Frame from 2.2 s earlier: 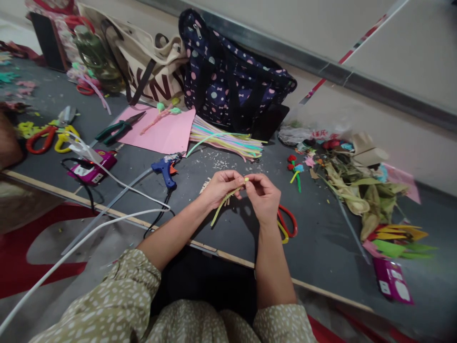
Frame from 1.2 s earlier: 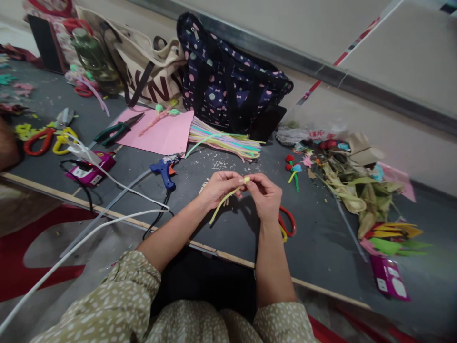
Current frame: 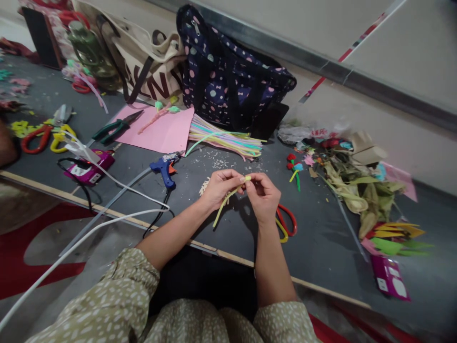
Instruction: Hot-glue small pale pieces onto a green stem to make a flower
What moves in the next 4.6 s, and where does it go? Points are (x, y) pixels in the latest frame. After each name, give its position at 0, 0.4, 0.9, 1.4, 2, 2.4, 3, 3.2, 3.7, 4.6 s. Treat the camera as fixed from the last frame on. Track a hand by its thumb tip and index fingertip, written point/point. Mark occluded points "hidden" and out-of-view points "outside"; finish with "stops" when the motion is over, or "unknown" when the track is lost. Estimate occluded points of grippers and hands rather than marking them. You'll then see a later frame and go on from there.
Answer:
yellow-green pipe cleaner stem: (227, 197) (228, 198) (231, 197) (230, 195) (232, 200) (232, 200) (234, 200) (245, 191) (271, 189) (247, 208)
left hand: (248, 179)/(243, 183) (248, 181)/(244, 183) (251, 181)/(247, 183) (250, 180)/(247, 183) (251, 180)/(248, 185) (253, 187)/(249, 185) (256, 187)/(250, 188) (257, 189)/(250, 190) (261, 202)/(253, 201) (257, 195)/(249, 194)
right hand: (247, 183)/(247, 181) (247, 182)/(247, 181) (249, 181)/(248, 180) (249, 180)/(248, 179) (251, 178)/(249, 179) (253, 176)/(251, 180) (256, 175)/(254, 178) (267, 173)/(264, 176) (301, 171)/(292, 174) (261, 175)/(257, 178)

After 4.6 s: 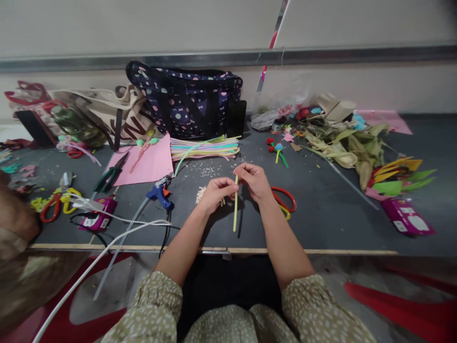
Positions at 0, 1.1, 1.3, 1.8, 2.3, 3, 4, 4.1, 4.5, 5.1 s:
yellow-green pipe cleaner stem: (236, 202) (231, 203) (224, 208) (212, 220) (213, 224) (216, 232) (216, 229) (216, 229) stops
left hand: (240, 187)/(236, 190) (236, 180)/(234, 185) (229, 185)/(229, 189) (221, 198)/(221, 201) (220, 201)/(220, 203) (228, 210)/(224, 212) (228, 207)/(222, 212) (228, 208)/(222, 212) (228, 207)/(223, 211) (230, 212)/(224, 215)
right hand: (235, 169)/(236, 174) (229, 173)/(228, 177) (231, 172)/(224, 175) (218, 192)/(217, 194) (223, 190)/(217, 189) (222, 202)/(222, 202) (220, 201)/(220, 201) (221, 201)/(221, 202) (222, 198)/(221, 200) (223, 198)/(224, 199)

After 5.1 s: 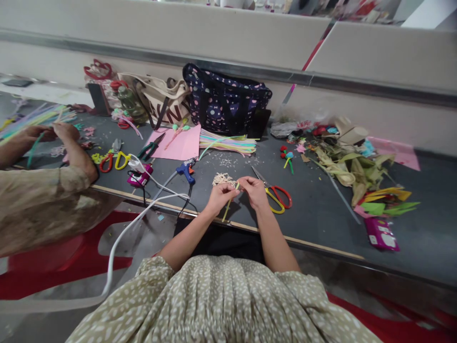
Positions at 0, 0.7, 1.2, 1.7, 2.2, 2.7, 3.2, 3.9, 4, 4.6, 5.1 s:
yellow-green pipe cleaner stem: (229, 203) (241, 187) (230, 197) (227, 204) (236, 190) (234, 196) (238, 191) (228, 204) (227, 207) (225, 216) (225, 228)
left hand: (241, 191)/(235, 194) (232, 212)/(226, 215) (231, 186)/(234, 189) (236, 194)/(233, 196) (232, 208)/(229, 210) (229, 192)/(232, 193) (238, 205)/(235, 207) (234, 191)/(235, 193) (234, 192)/(236, 194) (236, 201)/(236, 203) (232, 212)/(234, 211)
right hand: (237, 180)/(238, 182) (252, 166)/(251, 169) (235, 178)/(234, 179) (234, 181)/(233, 182) (244, 172)/(243, 174) (239, 177)/(238, 179) (244, 175)/(242, 178) (238, 183)/(234, 181) (236, 186)/(232, 183) (233, 193)/(233, 195) (231, 208)/(229, 205)

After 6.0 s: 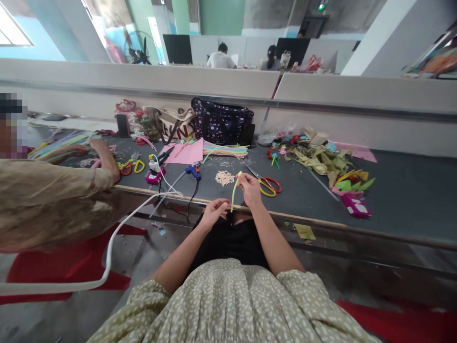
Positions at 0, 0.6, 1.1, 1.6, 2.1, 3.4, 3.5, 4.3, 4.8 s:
yellow-green pipe cleaner stem: (234, 191) (226, 195) (224, 187) (218, 180) (212, 185) (223, 183) (221, 187) (190, 224) (191, 225)
blue hot glue gun: (193, 171) (193, 171) (193, 171) (193, 171) (193, 171) (193, 171) (193, 171) (193, 170) (209, 154)
left hand: (230, 203)/(230, 202) (228, 184)/(226, 177) (225, 174)/(225, 173) (220, 164)/(221, 166) (211, 167)/(211, 170) (228, 168)/(229, 172) (227, 174)/(228, 179) (198, 210)/(200, 215) (199, 215)/(200, 220)
right hand: (240, 175)/(237, 178) (235, 173)/(231, 176) (227, 171)/(226, 173) (235, 168)/(234, 170) (228, 178)/(228, 170) (236, 163)/(236, 161) (229, 165)/(228, 162) (193, 174)/(193, 167) (206, 158)/(211, 153)

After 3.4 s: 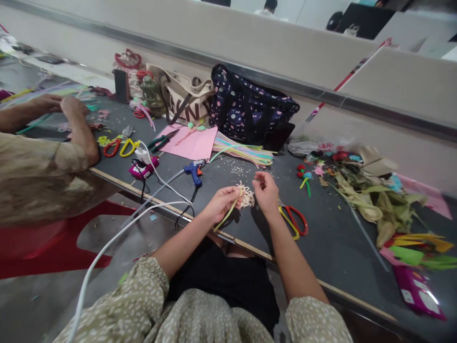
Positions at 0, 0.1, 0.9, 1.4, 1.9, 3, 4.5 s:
yellow-green pipe cleaner stem: (228, 212) (225, 219) (167, 260) (167, 264) (170, 226) (195, 246) (180, 167)
blue hot glue gun: (193, 171) (193, 171) (192, 169) (218, 157) (239, 166) (275, 191) (272, 192)
white power cable: (139, 216) (139, 216) (139, 216) (139, 216) (127, 222) (131, 224) (122, 212)
left hand: (242, 192)/(242, 195) (238, 203)/(238, 207) (183, 242)/(185, 246) (181, 253)/(183, 256) (183, 214)/(187, 216) (190, 218)/(184, 223) (199, 155)/(200, 155)
right hand: (255, 180)/(254, 176) (243, 181)/(242, 175) (192, 176)/(194, 167) (213, 164)/(222, 157) (228, 165)/(228, 166) (264, 188)/(262, 189) (262, 190)/(260, 189)

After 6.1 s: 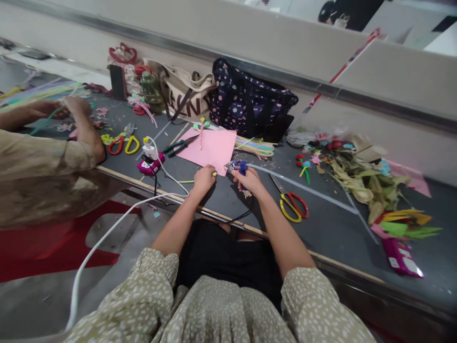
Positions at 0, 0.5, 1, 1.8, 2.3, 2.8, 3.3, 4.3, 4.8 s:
yellow-green pipe cleaner stem: (194, 181) (214, 172) (246, 186) (248, 174) (250, 175) (251, 180) stops
blue hot glue gun: (240, 169) (264, 172) (287, 171) (284, 172) (283, 172) (279, 173) (280, 175) (277, 176) (276, 176)
left hand: (214, 174)/(218, 174) (226, 173)/(227, 166) (257, 158)/(253, 164) (257, 160)/(252, 164) stops
right hand: (229, 172)/(235, 178) (254, 170)/(252, 175) (274, 171)/(274, 172) (273, 171)/(268, 175) (272, 172)/(269, 175) (270, 174)/(267, 178) (270, 177)/(267, 180) (267, 180)/(268, 181) (266, 180)/(267, 183)

